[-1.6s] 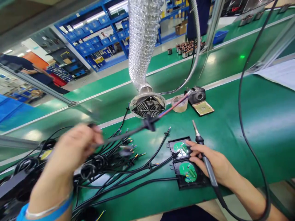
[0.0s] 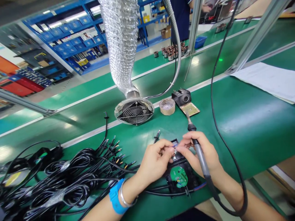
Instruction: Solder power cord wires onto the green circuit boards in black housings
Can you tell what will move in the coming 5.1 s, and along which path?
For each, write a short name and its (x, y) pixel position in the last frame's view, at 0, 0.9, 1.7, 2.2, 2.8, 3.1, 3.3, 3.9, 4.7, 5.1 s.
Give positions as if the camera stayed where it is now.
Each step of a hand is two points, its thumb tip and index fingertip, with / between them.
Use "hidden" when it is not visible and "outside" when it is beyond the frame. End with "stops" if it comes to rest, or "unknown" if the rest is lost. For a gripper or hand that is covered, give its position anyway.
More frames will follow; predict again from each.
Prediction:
soldering iron: (199, 152) (214, 161) (214, 159) (213, 163) (213, 164) (197, 160) (196, 160) (197, 160) (212, 166) (211, 166)
left hand: (173, 147)/(172, 149) (168, 150)/(170, 151) (168, 149)/(171, 150) (167, 149)/(170, 151) (167, 150)/(170, 151) (171, 152)/(173, 149) (170, 155)/(173, 152) (167, 150)/(173, 151) stops
right hand: (180, 148)/(184, 140) (198, 159)/(190, 153) (198, 157)/(189, 154) (198, 158)/(188, 158) (200, 158)/(191, 150) (183, 153)/(179, 146) (183, 153)/(179, 146) (183, 153)/(179, 145) (200, 164)/(190, 157) (200, 164)/(189, 157)

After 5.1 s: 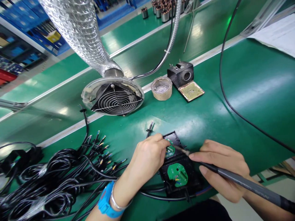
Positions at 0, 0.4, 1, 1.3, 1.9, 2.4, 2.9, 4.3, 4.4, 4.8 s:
soldering iron: (224, 173) (221, 188) (234, 172) (228, 169) (253, 209) outside outside (224, 192) (215, 195) outside
black power cord: (160, 198) (160, 198) (160, 198) (160, 198) (136, 211) outside outside (131, 214) (131, 213) (133, 206)
black power cord: hidden hidden hidden (155, 146) (149, 150) stops
left hand: (162, 146)/(170, 146) (162, 146)/(169, 147) (163, 146)/(169, 146) (168, 152)/(169, 148) (203, 200)/(197, 200) (217, 219)/(202, 204) (190, 203)/(190, 192) (185, 182)/(181, 182) (179, 176)/(181, 175) (176, 170)/(179, 169)
right hand: (206, 166)/(192, 159) (202, 171)/(188, 167) (209, 159)/(209, 144) (201, 154)/(200, 151) (210, 191)/(222, 183) (217, 209)/(238, 204) (210, 216)/outside (195, 181)/(198, 174) (194, 180)/(193, 177) (255, 208)/(242, 188)

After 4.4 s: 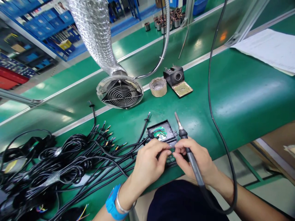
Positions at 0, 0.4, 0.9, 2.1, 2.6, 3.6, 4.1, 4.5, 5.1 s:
soldering iron: (191, 160) (220, 162) (212, 166) (215, 177) (195, 160) (211, 160) (217, 173) (217, 177) (206, 191)
right hand: (178, 153)/(176, 148) (215, 162)/(204, 146) (204, 169)/(190, 161) (213, 174)/(200, 171) (183, 155)/(180, 144) (198, 158)/(191, 144) (209, 177)/(196, 167) (205, 175)/(192, 169) (202, 187)/(187, 178)

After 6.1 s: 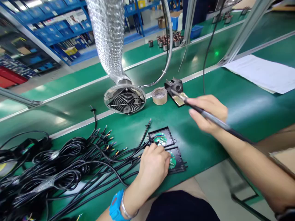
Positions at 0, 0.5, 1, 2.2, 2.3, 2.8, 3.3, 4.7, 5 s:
soldering iron: (206, 115) (202, 89) (188, 89) (187, 93) stops
black housing with green circuit board: (173, 161) (173, 161) (173, 161) (166, 159) (166, 158) (167, 157) (166, 154) (166, 155) (165, 157)
black power cord: (129, 186) (128, 188) (146, 178) (139, 169) (139, 180) (133, 133) (137, 152) (134, 174) (132, 154)
left hand: (168, 157)/(169, 159) (168, 158)/(170, 156) (140, 179)/(141, 170) (154, 171)/(154, 164) (156, 173)/(156, 164) (159, 161)/(159, 158) (154, 161)/(154, 162) (144, 165)/(149, 164) (142, 163)/(147, 165)
right hand: (189, 113)/(186, 104) (192, 90)/(191, 86) (177, 90)/(180, 88) (164, 157)/(160, 155) (166, 164)/(162, 166) (165, 157)/(158, 149) (165, 162)/(162, 164) (156, 163)/(154, 162) (154, 163)/(152, 159)

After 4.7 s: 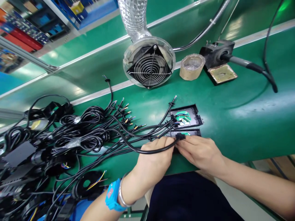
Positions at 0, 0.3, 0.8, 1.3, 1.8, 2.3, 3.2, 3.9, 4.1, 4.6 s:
black housing with green circuit board: (187, 138) (185, 140) (185, 138) (189, 140) (188, 139) (190, 141) (193, 142) (163, 160) (162, 159) (154, 156)
black power cord: (154, 151) (151, 131) (154, 125) (157, 144) (157, 149) (159, 158) hidden (150, 136) (159, 134) (166, 130)
left hand: (166, 144)/(171, 144) (162, 141)/(166, 144) (170, 145)/(170, 143) (169, 151)/(173, 150) (170, 147)/(172, 148) (174, 155)/(177, 143) (179, 156)/(182, 149) (158, 182)/(158, 170) (156, 183)/(156, 163) (149, 177)/(154, 151)
right hand: (180, 145)/(176, 143) (177, 145)/(173, 140) (179, 143)/(177, 142) (179, 151)/(178, 153) (170, 163)/(176, 147) (199, 153)/(191, 145) unknown

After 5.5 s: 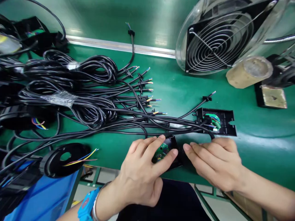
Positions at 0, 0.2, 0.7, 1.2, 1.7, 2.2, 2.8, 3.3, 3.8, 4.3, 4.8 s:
black housing with green circuit board: (165, 153) (165, 154) (165, 154) (167, 155) (162, 156) (168, 161) (166, 159) (166, 161) (167, 157) (171, 157) (172, 161)
black power cord: (205, 131) (204, 130) (202, 127) (200, 131) (199, 131) (203, 134) (209, 139) stops
left hand: (156, 175)/(175, 153) (156, 174)/(175, 153) (156, 174)/(175, 153) (159, 174)/(177, 153) (166, 176)/(176, 149) (165, 178)/(163, 159) (161, 182)/(151, 159) (148, 170)/(150, 170) (148, 165)/(147, 169) (150, 163)/(151, 159) (151, 173)/(155, 168)
right hand: (192, 154)/(185, 150) (191, 154)/(184, 152) (188, 153)/(185, 153) (189, 156)/(180, 148) (189, 150)/(179, 146) (189, 159)/(180, 152) (168, 162)/(167, 154) (164, 168)/(160, 163) (170, 170)/(166, 159) (162, 175)/(161, 157) (195, 181)/(183, 165)

